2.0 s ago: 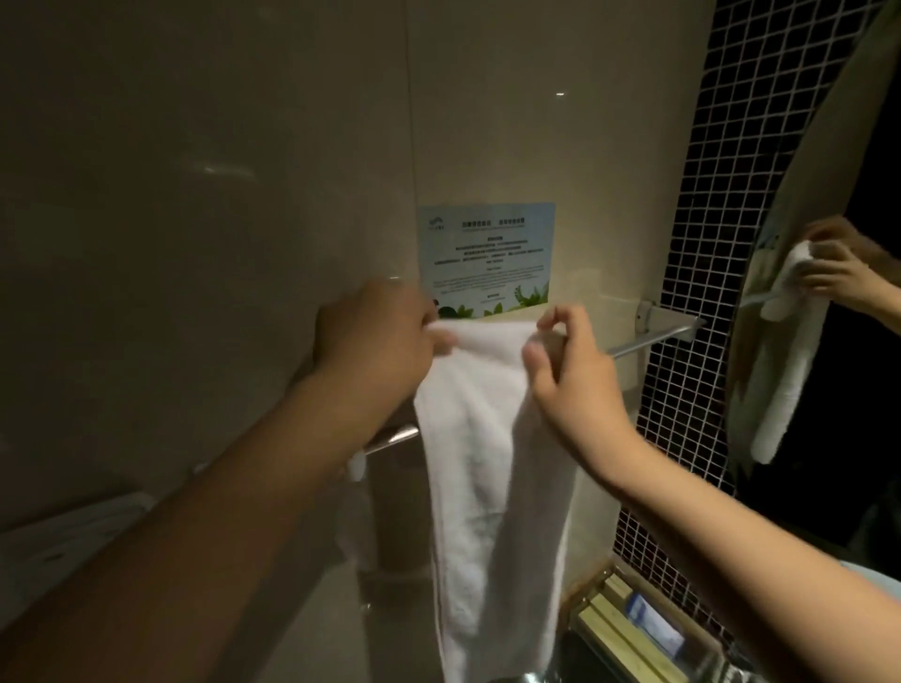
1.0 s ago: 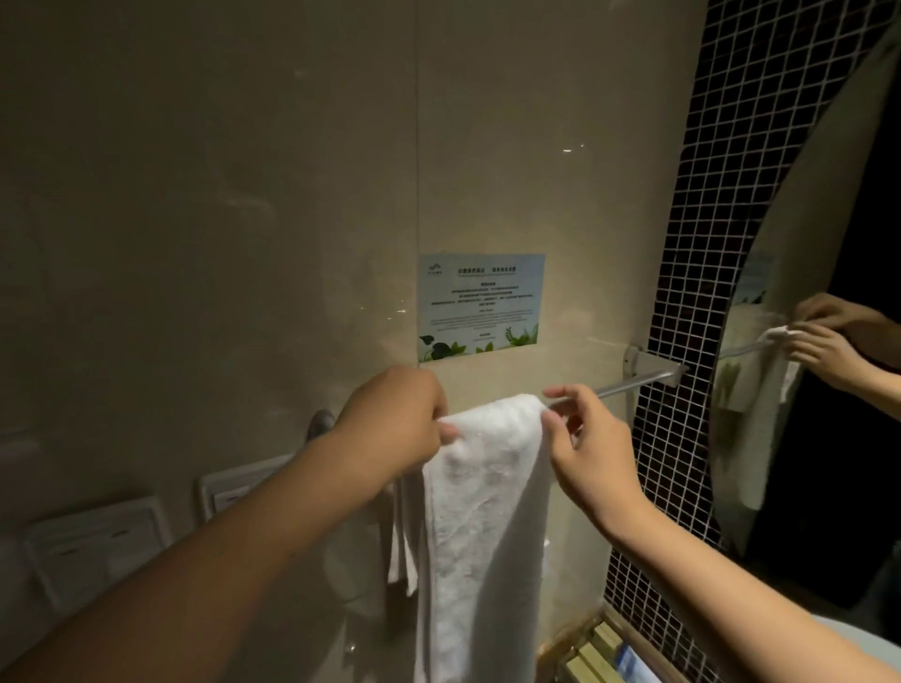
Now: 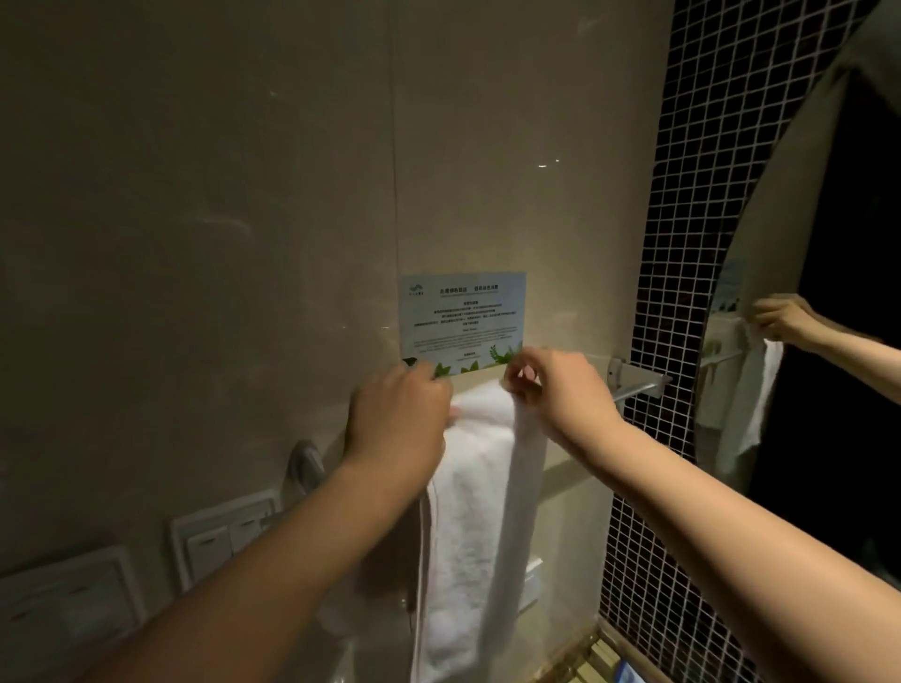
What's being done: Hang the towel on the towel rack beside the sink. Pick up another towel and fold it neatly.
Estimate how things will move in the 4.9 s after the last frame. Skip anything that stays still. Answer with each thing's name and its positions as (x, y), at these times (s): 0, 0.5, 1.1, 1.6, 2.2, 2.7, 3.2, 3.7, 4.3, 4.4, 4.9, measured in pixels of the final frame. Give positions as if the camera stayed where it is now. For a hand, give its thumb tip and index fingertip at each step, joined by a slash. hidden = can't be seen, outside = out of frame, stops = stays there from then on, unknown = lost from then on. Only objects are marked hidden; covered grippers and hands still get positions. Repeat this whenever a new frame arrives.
white hand towel: (476, 524) (483, 569) (449, 585) (452, 563) (437, 592) (427, 592) (487, 569) (485, 566) (538, 483) stops
left hand: (449, 401)/(439, 387) (472, 444)/(450, 450) (421, 422)/(403, 429) (462, 441)/(433, 463) (452, 465)/(439, 443) (436, 467)/(426, 461) (466, 448)/(455, 460) (461, 461)/(461, 454) (644, 517)/(650, 453) (739, 559)/(751, 497) outside
right hand: (512, 388)/(504, 385) (479, 444)/(491, 415) (477, 402)/(495, 425) (474, 438)/(472, 441) (482, 457)/(471, 435) (473, 463)/(445, 442) (542, 454)/(490, 426) (534, 454)/(490, 425) (682, 503)/(667, 435) (811, 566)/(789, 487) unknown

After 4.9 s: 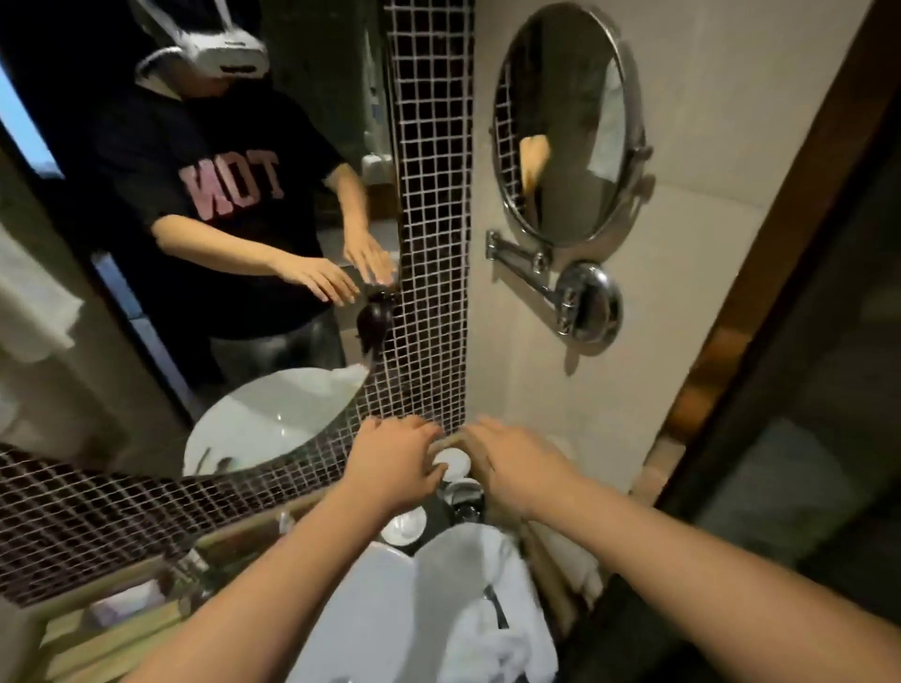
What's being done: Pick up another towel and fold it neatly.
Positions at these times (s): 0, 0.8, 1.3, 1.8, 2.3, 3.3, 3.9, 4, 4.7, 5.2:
white hand towel: (479, 606) (474, 600) (411, 519) outside hidden outside hidden hidden outside outside
left hand: (449, 464)/(444, 431) (455, 627)/(451, 607) (421, 520)/(417, 487) (7, 303)/outside outside outside outside outside outside outside
right hand: (477, 470)/(456, 429) (465, 631)/(469, 622) (424, 485)/(435, 495) (195, 310)/(254, 178) outside outside outside outside outside outside

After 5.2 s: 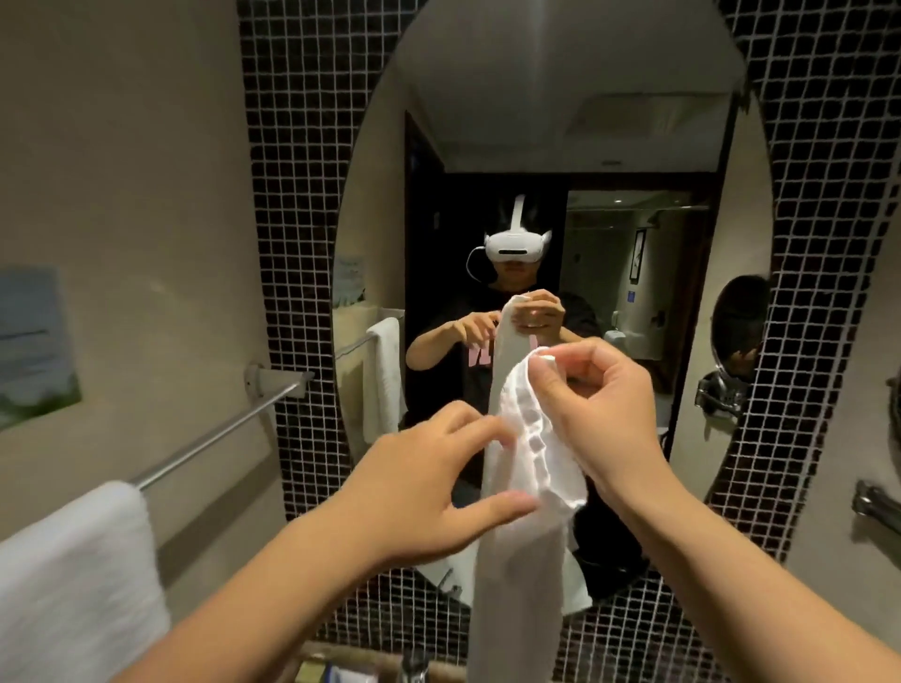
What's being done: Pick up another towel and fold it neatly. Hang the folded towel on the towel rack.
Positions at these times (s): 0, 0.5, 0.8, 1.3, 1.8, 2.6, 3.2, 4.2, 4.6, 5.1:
white hand towel: (527, 528) (531, 563) (513, 568) (485, 567) (415, 548) (194, 461) (214, 529) (238, 502) (243, 491) (243, 487)
left hand: (539, 504)/(527, 431) (473, 480)/(430, 490) (433, 432)/(452, 405) (436, 398)/(460, 389) (384, 396)/(385, 388) (182, 285)/(172, 259) (195, 400)/(186, 375) (210, 436)/(175, 440) (171, 413)/(154, 423) (220, 424)/(170, 438)
right hand: (534, 362)/(539, 360) (547, 392)/(554, 389) (575, 391)/(582, 387) (574, 386)/(562, 380) (506, 356)/(502, 351) (226, 252)/(216, 233) (206, 388)/(185, 384) (244, 424)/(222, 414) (217, 398)/(199, 407) (191, 392)/(210, 400)

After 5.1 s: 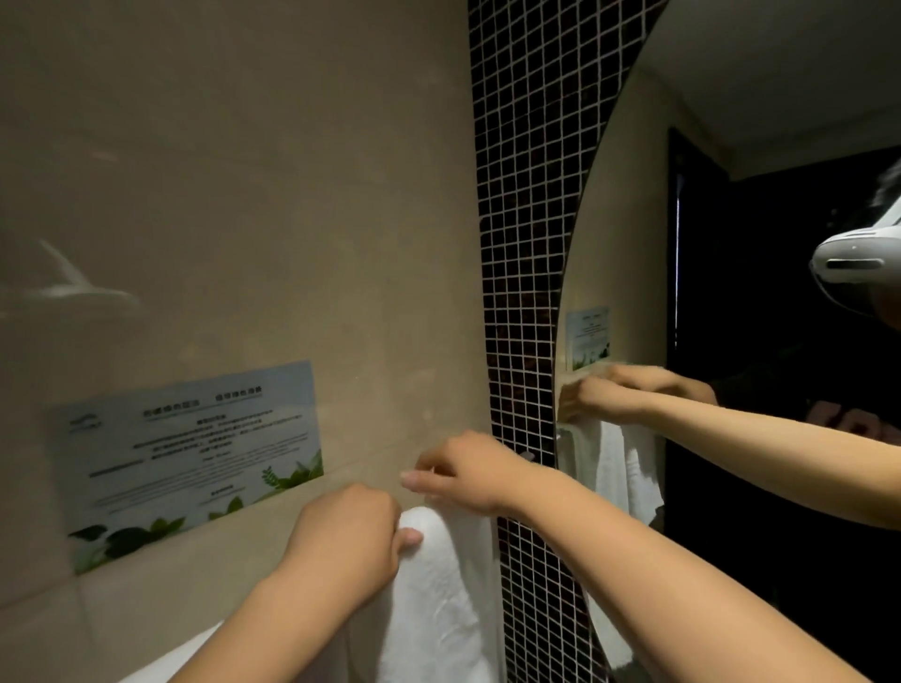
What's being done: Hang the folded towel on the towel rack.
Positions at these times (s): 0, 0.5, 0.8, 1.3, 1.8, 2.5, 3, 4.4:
white hand towel: (321, 665) (321, 665) (321, 665) (321, 665) (321, 665) (321, 665) outside outside
white hand towel: (436, 599) (436, 613) (449, 596) (448, 651) (448, 659) (429, 681) outside outside
left hand: (421, 521)/(382, 523) (419, 491)/(383, 504) (395, 441)/(375, 441) (426, 527)/(410, 517) (374, 481)/(398, 466) (373, 513)/(378, 515) (305, 611)/(279, 608) (349, 573)/(349, 520)
right hand: (402, 480)/(423, 485) (454, 482)/(434, 484) (436, 445)/(422, 427) (447, 521)/(449, 495) (455, 490)/(432, 474) (404, 498)/(422, 521) (398, 550)/(394, 518) (387, 557)/(395, 521)

